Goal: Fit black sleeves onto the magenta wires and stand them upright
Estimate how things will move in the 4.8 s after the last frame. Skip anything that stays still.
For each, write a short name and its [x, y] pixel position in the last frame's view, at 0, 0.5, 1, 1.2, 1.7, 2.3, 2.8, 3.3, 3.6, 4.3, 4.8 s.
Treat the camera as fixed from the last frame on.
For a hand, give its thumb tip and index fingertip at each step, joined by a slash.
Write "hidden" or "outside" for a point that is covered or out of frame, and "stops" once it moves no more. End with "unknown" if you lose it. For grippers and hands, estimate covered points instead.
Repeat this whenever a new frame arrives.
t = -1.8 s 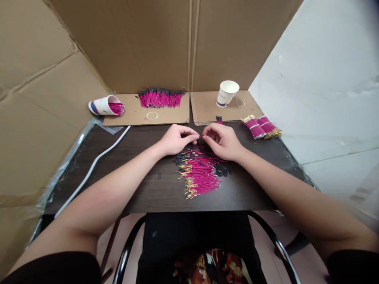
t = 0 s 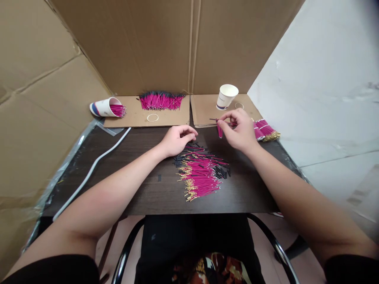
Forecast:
magenta wire with black sleeve: [217, 120] [226, 124] [222, 127] [222, 128] [222, 129] [221, 127] [221, 127] [221, 127] [221, 127] hidden hidden
magenta wire with gold tip: hidden hidden hidden hidden hidden hidden hidden hidden [200, 158] [203, 136] [203, 135]
right hand: [219, 122]/[221, 123] [223, 123]/[228, 129] [223, 126]/[226, 131] [224, 127]/[225, 131] [224, 127]/[224, 130] [208, 157]/[209, 158] [206, 160]/[208, 161] [206, 159]/[207, 161] [202, 159]/[204, 160] [206, 142]/[208, 143] [206, 136]/[205, 138]

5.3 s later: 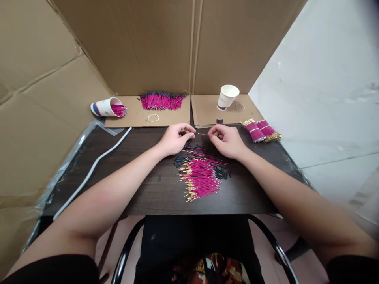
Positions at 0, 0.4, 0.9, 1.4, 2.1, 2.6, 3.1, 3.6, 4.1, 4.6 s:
left hand: [193, 135]/[194, 133] [194, 135]/[195, 133] [196, 137]/[195, 134] [197, 138]/[196, 135] [198, 139]/[197, 136] [198, 140]/[197, 136] [196, 139]/[196, 136] [197, 156]/[191, 151] [196, 162]/[192, 160] [198, 148]/[194, 149]

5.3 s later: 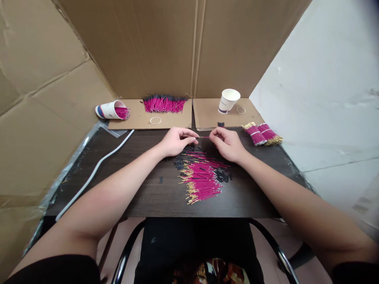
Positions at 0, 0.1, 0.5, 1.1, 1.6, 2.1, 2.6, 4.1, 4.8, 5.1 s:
magenta wire with gold tip: [205, 137] [206, 137] [205, 138] [205, 139] [204, 140] [204, 140] [203, 140] [224, 131] stops
small black sleeve: [198, 138] [198, 138] [197, 138] [198, 139] [198, 139] [199, 140] [199, 139] [224, 124] stops
left hand: [196, 140]/[198, 138] [197, 140]/[198, 139] [197, 139]/[198, 138] [198, 141]/[199, 140] [198, 141]/[199, 140] [198, 142]/[199, 140] [198, 141]/[199, 140] [194, 140]/[196, 140] [196, 149]/[192, 149] [196, 149]/[194, 150]
right hand: [211, 137]/[211, 141] [211, 137]/[212, 141] [211, 137]/[212, 141] [209, 139]/[210, 142] [208, 140]/[208, 143] [207, 139]/[207, 143] [207, 140]/[207, 143] [224, 129]/[226, 133] [201, 164]/[206, 166] [199, 173]/[202, 172]

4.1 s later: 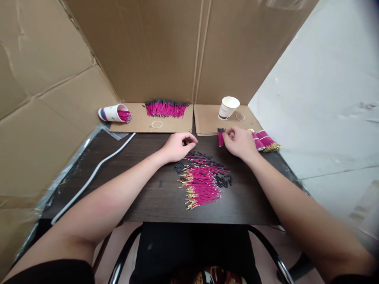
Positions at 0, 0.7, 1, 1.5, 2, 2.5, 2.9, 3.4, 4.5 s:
magenta wire with gold tip: hidden hidden hidden [198, 175] [199, 158] [203, 141] [204, 143] stops
left hand: [195, 145]/[197, 145] [196, 153]/[192, 154] [196, 153]/[194, 154] [197, 147]/[196, 148] [197, 145]/[199, 144] [197, 143]/[198, 140] [197, 142]/[198, 140] [198, 144]/[198, 141] [199, 147]/[201, 143]
right hand: [224, 135]/[226, 138] [201, 169]/[206, 170] [199, 178]/[202, 177] [201, 177]/[201, 179] [203, 160]/[203, 163] [208, 142]/[207, 144] [208, 143]/[209, 147] [208, 144]/[208, 148] [206, 144]/[206, 149]

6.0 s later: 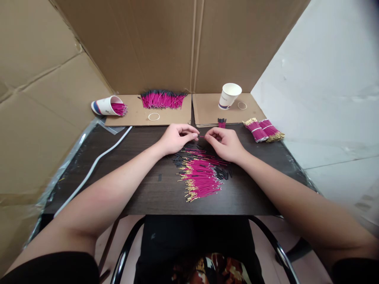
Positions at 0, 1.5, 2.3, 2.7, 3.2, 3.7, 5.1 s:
left hand: [198, 136]/[199, 135] [193, 147]/[191, 147] [197, 139]/[194, 142] [197, 138]/[197, 135] stops

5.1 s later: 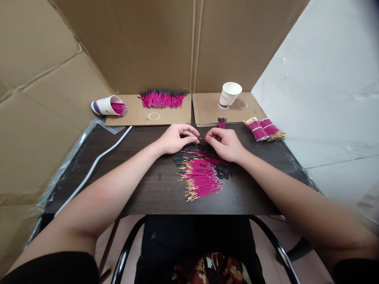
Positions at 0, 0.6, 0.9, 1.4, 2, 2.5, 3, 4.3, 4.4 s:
magenta wire with gold tip: [203, 140] [203, 139] [203, 139] [203, 139] [203, 139] [214, 125] [227, 125] hidden hidden
small black sleeve: [200, 140] [199, 139] [199, 139] [199, 139] [200, 139] [208, 125] [227, 119] hidden hidden
left hand: [199, 140]/[198, 137] [198, 140]/[198, 138] [198, 140]/[198, 138] [199, 140]/[198, 138] [199, 140]/[199, 137] [195, 133]/[196, 132] [197, 138]/[197, 136] [200, 139]/[196, 139] [200, 140]/[195, 139]
right hand: [206, 138]/[207, 143] [206, 138]/[206, 142] [206, 138]/[206, 142] [205, 138]/[206, 142] [205, 138]/[206, 142] [217, 126]/[217, 131] [229, 123]/[232, 128] [216, 133]/[217, 135] [210, 141]/[212, 143]

